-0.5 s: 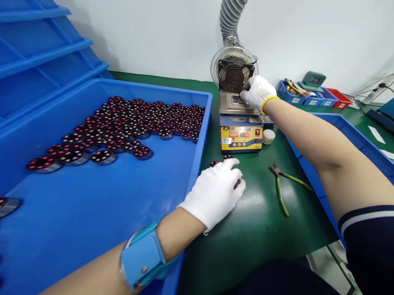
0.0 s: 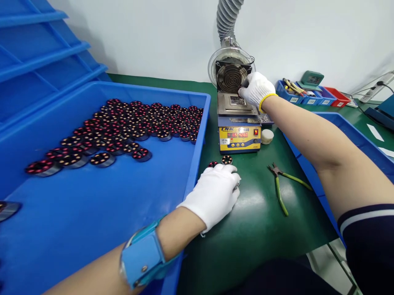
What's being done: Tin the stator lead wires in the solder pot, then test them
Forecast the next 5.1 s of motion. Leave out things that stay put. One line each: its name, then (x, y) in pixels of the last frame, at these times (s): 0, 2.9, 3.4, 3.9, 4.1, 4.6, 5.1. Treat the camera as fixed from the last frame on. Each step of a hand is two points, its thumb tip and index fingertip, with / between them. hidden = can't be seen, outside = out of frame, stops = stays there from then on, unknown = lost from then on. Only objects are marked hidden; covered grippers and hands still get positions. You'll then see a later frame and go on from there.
black stator with red marks: hidden hidden hidden (238, 166) (237, 164) (239, 170) (243, 178)

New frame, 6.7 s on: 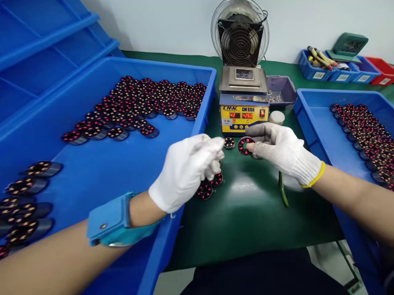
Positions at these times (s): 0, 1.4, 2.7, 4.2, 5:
black stator with red marks: (246, 146) (243, 142) (256, 55) (217, 123) (249, 52)
left hand: (234, 147)/(225, 163) (257, 181)/(237, 181) (245, 152)/(235, 169) (226, 135)/(222, 139) (229, 138)/(228, 146)
right hand: (245, 147)/(245, 135) (244, 142)/(245, 133) (258, 66)/(255, 46) (213, 124)/(213, 109) (256, 66)/(250, 57)

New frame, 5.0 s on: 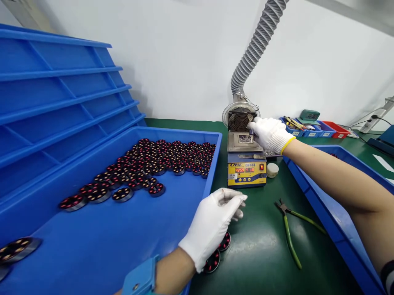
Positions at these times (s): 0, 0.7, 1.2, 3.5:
black stator with red marks: (251, 129) (249, 126) hidden outside
left hand: (247, 193)/(243, 200) (249, 197)/(245, 202) (251, 198)/(248, 206) (250, 232)/(240, 235)

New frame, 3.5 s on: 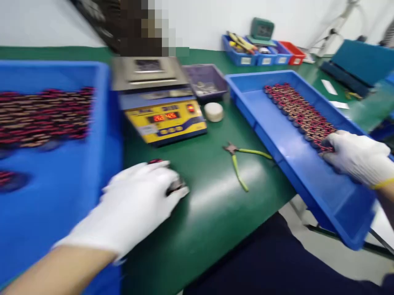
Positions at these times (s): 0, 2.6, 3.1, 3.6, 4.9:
black stator with yellow marks: hidden (161, 174) hidden hidden (157, 156)
left hand: (183, 191)/(173, 196) (169, 183)/(172, 153) unknown
right hand: (321, 154)/(325, 146) (180, 172)/(157, 140) unknown

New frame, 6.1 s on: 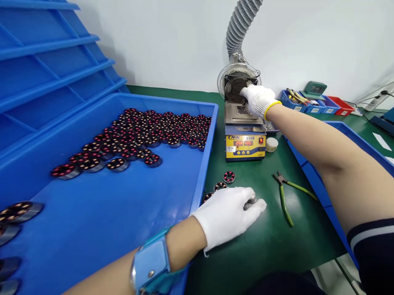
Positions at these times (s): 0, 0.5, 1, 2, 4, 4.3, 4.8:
black stator with yellow marks: (245, 98) (246, 93) (235, 154) (252, 100) hidden hidden hidden
black stator with red marks: (229, 177) (229, 177) (233, 178) (239, 180) (248, 191) (245, 178) (243, 184)
left hand: (263, 202)/(250, 214) (262, 190)/(255, 188) (243, 160)/(235, 162) (247, 194)/(240, 176) (259, 186)/(252, 175) (246, 174)/(248, 173) (255, 189)/(253, 170)
right hand: (251, 104)/(244, 96) (248, 100)/(243, 91) (232, 160)/(226, 144) (249, 104)/(251, 104) (317, 221)/(302, 193) (243, 190)/(239, 168) (250, 189)/(231, 166)

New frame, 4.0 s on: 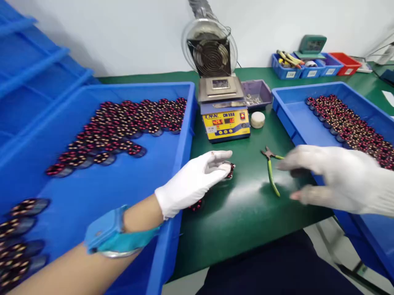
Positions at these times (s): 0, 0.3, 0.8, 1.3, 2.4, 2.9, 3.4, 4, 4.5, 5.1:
black stator with red marks: (228, 170) (222, 158) (222, 163) (212, 156) (222, 149) (224, 147) (227, 142) (219, 149) stops
left hand: (234, 165)/(232, 154) (216, 154)/(221, 152) (229, 168)/(230, 148) (218, 161)/(216, 140) (203, 136)/(214, 156) (208, 160)/(200, 148) (207, 161)/(208, 154) (216, 166)/(213, 164) (225, 168)/(217, 168) (234, 165)/(226, 165)
right hand: (295, 193)/(282, 166) (216, 170)/(213, 149) (228, 168)/(204, 147) (231, 167)/(214, 137) (225, 150)/(218, 130) (227, 147)/(218, 128) (227, 141)/(225, 130) (219, 149)/(215, 133) stops

